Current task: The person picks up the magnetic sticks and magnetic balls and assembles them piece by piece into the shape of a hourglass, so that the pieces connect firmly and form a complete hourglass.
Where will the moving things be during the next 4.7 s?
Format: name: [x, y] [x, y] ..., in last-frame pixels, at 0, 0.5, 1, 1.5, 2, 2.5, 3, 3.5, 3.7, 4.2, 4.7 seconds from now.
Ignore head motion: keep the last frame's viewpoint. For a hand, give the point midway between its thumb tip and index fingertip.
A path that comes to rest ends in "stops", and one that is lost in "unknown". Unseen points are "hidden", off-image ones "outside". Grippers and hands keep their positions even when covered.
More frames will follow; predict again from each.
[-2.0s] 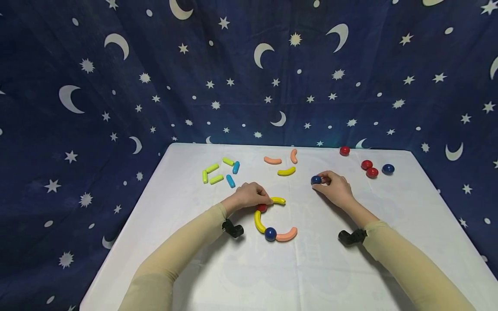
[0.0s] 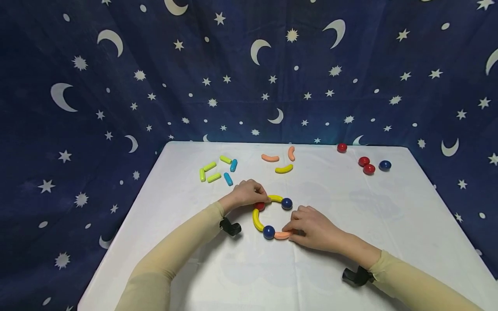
ring of curved magnetic sticks and balls: [271, 219] [280, 215] [280, 215] [281, 213] [280, 213] [281, 211] [287, 200] stops
blue magnetic ball: [287, 204] [286, 198] [286, 198] [284, 197] [285, 196] [285, 195] [300, 194] [303, 197] stops
left hand: [269, 202] [268, 204] [273, 203] [272, 202] [272, 201] [265, 212] [274, 189] [278, 185] [275, 185] [239, 175] [202, 169]
right hand: [288, 237] [301, 213] [303, 211] [299, 208] [295, 202] [287, 195] [303, 194] [309, 198] stops

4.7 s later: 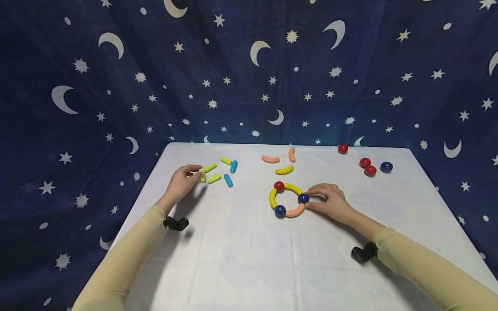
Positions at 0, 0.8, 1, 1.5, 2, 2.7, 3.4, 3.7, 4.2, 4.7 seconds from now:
short lime green magnetic stick: [203, 176] [203, 178] [203, 178] [198, 177] [193, 179] [191, 177] [233, 169] [262, 176] [277, 175] [280, 176]
left hand: [202, 170] [200, 177] [200, 179] [196, 182] [193, 182] [193, 175] [234, 169] [264, 177] [279, 177] [282, 179]

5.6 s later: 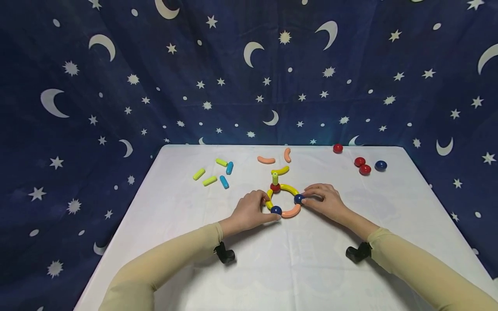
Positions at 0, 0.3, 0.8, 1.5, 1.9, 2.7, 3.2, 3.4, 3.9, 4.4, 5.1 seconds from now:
blue magnetic ball: [299, 199] [299, 202] [294, 205] [281, 213] stops
short lime green magnetic stick: [275, 179] [279, 178] [287, 174] [299, 187] stops
short lime green magnetic stick: [199, 174] [199, 174] [199, 174] [199, 174] [199, 174] [199, 174] [199, 173] [199, 173] [199, 173] [199, 168] [251, 175]
left hand: [275, 210] [274, 207] [269, 198] [270, 188] [264, 186] [196, 171] [199, 173] [199, 174] [200, 174] [201, 168] [253, 176]

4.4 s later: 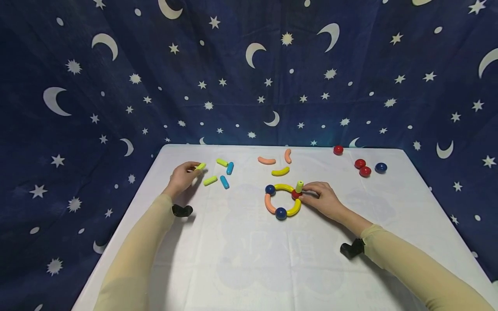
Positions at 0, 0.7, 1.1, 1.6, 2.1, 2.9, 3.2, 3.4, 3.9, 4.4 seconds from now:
blue magnetic ball: [281, 213] [281, 213] [281, 213] [281, 214] [281, 214] [274, 211] [271, 206] [270, 204] [268, 199] [269, 193]
short lime green magnetic stick: [300, 187] [299, 186] [300, 187] [299, 187] [299, 187] [296, 195] [295, 195] [294, 195] [301, 200] [290, 212]
short lime green magnetic stick: [200, 168] [252, 175] [262, 180] [271, 180] [270, 183] [276, 179] [279, 176] [281, 175] [288, 175] [299, 185]
left hand: [201, 168] [253, 176] [264, 181] [273, 181] [268, 190] [276, 212] [273, 207] [273, 205] [270, 199] [271, 192]
right hand: [303, 194] [302, 194] [302, 194] [302, 194] [302, 194] [302, 199] [300, 200] [299, 201] [299, 207] [297, 213]

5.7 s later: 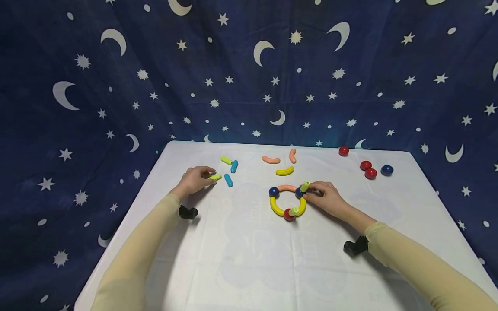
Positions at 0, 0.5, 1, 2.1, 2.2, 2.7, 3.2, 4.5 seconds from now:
short lime green magnetic stick: [215, 177] [214, 177] [241, 170] [275, 184] stops
left hand: [215, 176] [216, 177] [242, 172] [277, 189] stops
right hand: [306, 193] [307, 193] [306, 193] [306, 192] [306, 192] [306, 193] [313, 186] [400, 170]

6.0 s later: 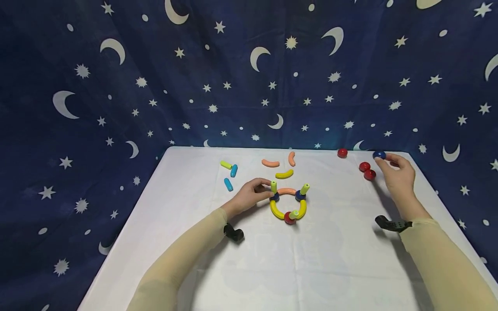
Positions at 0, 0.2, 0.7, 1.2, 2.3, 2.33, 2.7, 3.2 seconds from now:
blue magnetic ball: [379, 155] [344, 154] [282, 176] [276, 177] [274, 178] [274, 178] [277, 179] [285, 181]
right hand: [385, 157] [349, 155] [286, 175] [279, 177] [311, 187] [310, 187] [304, 187] [297, 187]

